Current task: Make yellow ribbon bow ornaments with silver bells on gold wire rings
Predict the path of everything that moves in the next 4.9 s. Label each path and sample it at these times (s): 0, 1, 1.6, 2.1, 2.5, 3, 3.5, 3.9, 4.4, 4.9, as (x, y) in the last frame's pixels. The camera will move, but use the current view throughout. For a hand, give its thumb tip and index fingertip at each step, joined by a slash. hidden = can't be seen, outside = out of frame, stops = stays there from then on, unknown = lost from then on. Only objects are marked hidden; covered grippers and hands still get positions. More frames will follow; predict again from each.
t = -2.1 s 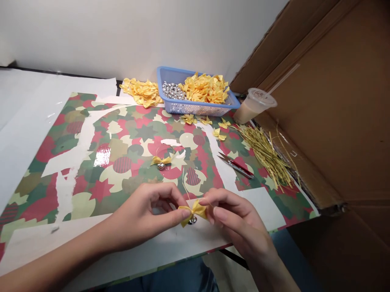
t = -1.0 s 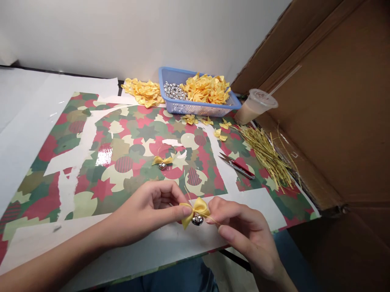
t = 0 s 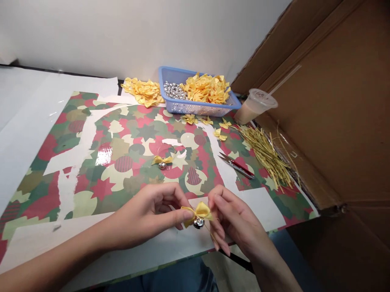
yellow ribbon bow with silver bell: (199, 214) (194, 205) (196, 208) (192, 201) (189, 205) (178, 205) (172, 193) (172, 190) (173, 193) (174, 194)
thin gold thread: (210, 231) hidden hidden hidden hidden (187, 198) (187, 183) (186, 170) (190, 157) (192, 155)
left hand: (196, 212)/(188, 217) (192, 200)/(187, 205) (193, 203)/(190, 210) (191, 193)/(189, 199) (194, 206)/(193, 206) (180, 205)/(177, 203) (175, 193)/(169, 193) (175, 189)/(168, 191) (175, 191)/(170, 193) (176, 193)/(169, 196)
right hand: (216, 196)/(211, 211) (197, 209)/(194, 213) (203, 214)/(203, 223) (202, 208)/(199, 212) (211, 205)/(206, 203) (190, 213)/(166, 191) (199, 179)/(194, 180) (199, 159)/(196, 163) (207, 134)/(206, 139) (215, 127)/(214, 131)

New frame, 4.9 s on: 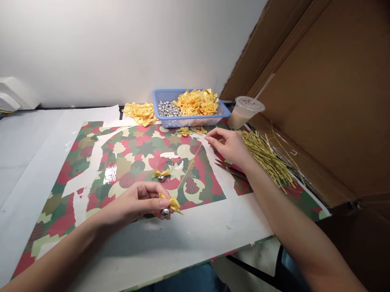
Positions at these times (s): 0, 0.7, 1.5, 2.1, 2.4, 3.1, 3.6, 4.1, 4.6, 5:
yellow ribbon bow with silver bell: (171, 205) (170, 194) (185, 231) (181, 206) (180, 205) (173, 197) (184, 217) (185, 244) (185, 240) (179, 220)
thin gold thread: (190, 166) (190, 164) (194, 178) (193, 170) (192, 167) (187, 183) (182, 198) (202, 192) (202, 200) (203, 197)
left hand: (171, 204)/(167, 208) (173, 205)/(170, 195) (184, 258)/(186, 233) (182, 225)/(183, 207) (182, 221)/(179, 207) (180, 209)/(177, 200) (180, 217)/(178, 219) (181, 243)/(179, 245) (181, 240)/(182, 241) (177, 218)/(174, 220)
right hand: (207, 138)/(207, 142) (208, 139)/(208, 143) (203, 145)/(202, 150) (207, 140)/(207, 145) (205, 141)/(206, 145) (178, 197)/(187, 201) (183, 187)/(192, 190) (204, 138)/(208, 139) (203, 144)/(205, 145) (194, 173)/(196, 175)

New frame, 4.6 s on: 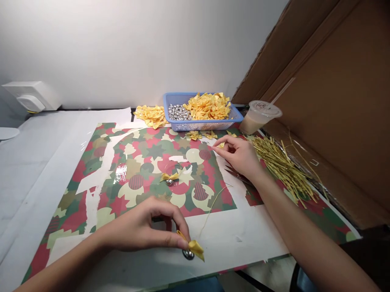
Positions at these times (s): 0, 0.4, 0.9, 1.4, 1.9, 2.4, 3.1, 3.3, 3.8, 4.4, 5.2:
yellow ribbon bow with silver bell: (193, 247) (187, 225) (181, 224) (186, 233) (174, 241) stops
gold wire for ring: hidden hidden hidden hidden hidden hidden hidden hidden hidden (267, 137) (214, 166)
thin gold thread: (212, 207) (213, 204) (210, 211) (218, 191) (201, 187) (195, 193) (188, 204) stops
left hand: (190, 247)/(190, 248) (186, 223)/(183, 226) (179, 224)/(177, 226) (173, 231)/(180, 250) (174, 208)/(175, 205) (166, 181)/(170, 174) (160, 178)/(167, 173) (161, 179)/(166, 177) (162, 184)/(169, 183) (162, 182)/(168, 184) (167, 186)/(173, 184)
right hand: (214, 148)/(216, 150) (204, 178)/(205, 180) (230, 189)/(231, 189) (226, 151)/(229, 152) (221, 143)/(224, 147) (203, 163)/(205, 163) (250, 147)/(250, 142) (258, 145)/(258, 142) (284, 142)/(277, 145) (267, 141)/(266, 134) (233, 159)/(241, 154)

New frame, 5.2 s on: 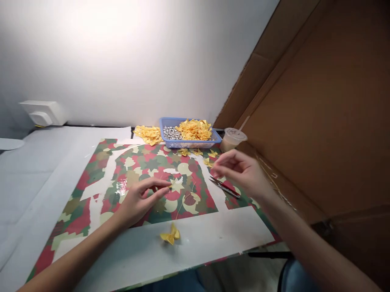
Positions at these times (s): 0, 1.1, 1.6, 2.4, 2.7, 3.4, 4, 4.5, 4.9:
gold wire for ring: (201, 173) (160, 195) (166, 201) (172, 192) (169, 194) (169, 195) (168, 193) stops
left hand: (168, 189)/(171, 188) (154, 175)/(145, 184) (159, 179)/(152, 184) (167, 194)/(163, 192) (168, 197)/(167, 196) (168, 199)/(167, 198) (167, 198)/(167, 197) (168, 196)/(167, 195) (168, 193)/(169, 194)
right hand: (213, 167)/(218, 165) (172, 193)/(167, 199) (169, 201)/(155, 202) (176, 190)/(181, 194) (172, 192)/(177, 197) (171, 195)/(172, 198) (170, 193)/(173, 197) (169, 191)/(175, 195) (171, 190)/(175, 195)

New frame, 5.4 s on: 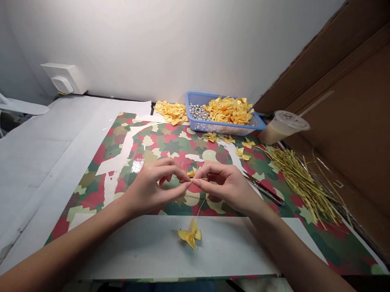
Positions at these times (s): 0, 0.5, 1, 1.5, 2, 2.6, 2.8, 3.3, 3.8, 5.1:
gold wire for ring: (191, 180) (189, 168) (185, 169) (181, 167) (188, 169) (188, 169) (188, 168) (189, 170) (192, 173) (188, 176)
thin gold thread: (202, 203) (202, 203) (207, 194) (205, 196) (202, 201) (250, 188) (242, 178) (239, 179) (207, 197) (211, 186)
left hand: (187, 182)/(189, 186) (185, 177)/(185, 184) (183, 178)/(185, 185) (180, 172)/(180, 178) (184, 175)/(183, 180) (187, 179)/(188, 185) (184, 177)/(186, 182) (187, 179)/(188, 186) (188, 179)/(189, 186) (188, 184)/(189, 192)
right hand: (192, 180)/(197, 185) (221, 171)/(222, 175) (227, 167)/(235, 179) (219, 179)/(221, 181) (205, 183)/(208, 185) (293, 139)/(310, 144) (282, 150)/(292, 149) (288, 154)/(290, 149) (227, 189)/(228, 184) (206, 220)/(204, 206)

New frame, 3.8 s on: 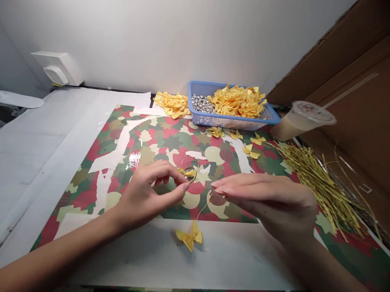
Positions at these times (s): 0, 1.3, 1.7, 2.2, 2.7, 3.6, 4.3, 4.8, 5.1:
yellow ribbon bow with silver bell: (190, 236) (190, 236) (214, 233) (237, 247) (237, 247) (256, 255) (230, 262) (227, 259) (224, 259)
gold wire for ring: (189, 174) (185, 178) (184, 179) outside (262, 278) (254, 241) (211, 229) (216, 235) (214, 236)
thin gold thread: (205, 205) (211, 191) (213, 191) (214, 196) (232, 200) (277, 257) (297, 250) (315, 243) (311, 242)
left hand: (184, 181)/(185, 190) (184, 187)/(185, 196) (185, 189)/(186, 196) outside unknown
right hand: (230, 196)/(231, 195) (204, 229)/(202, 212) (244, 267)/(215, 253) (227, 183)/(210, 183) (266, 183)/(268, 194) (250, 264)/(261, 251) (240, 249)/(231, 250) (238, 246)/(225, 245) (236, 250)/(222, 247)

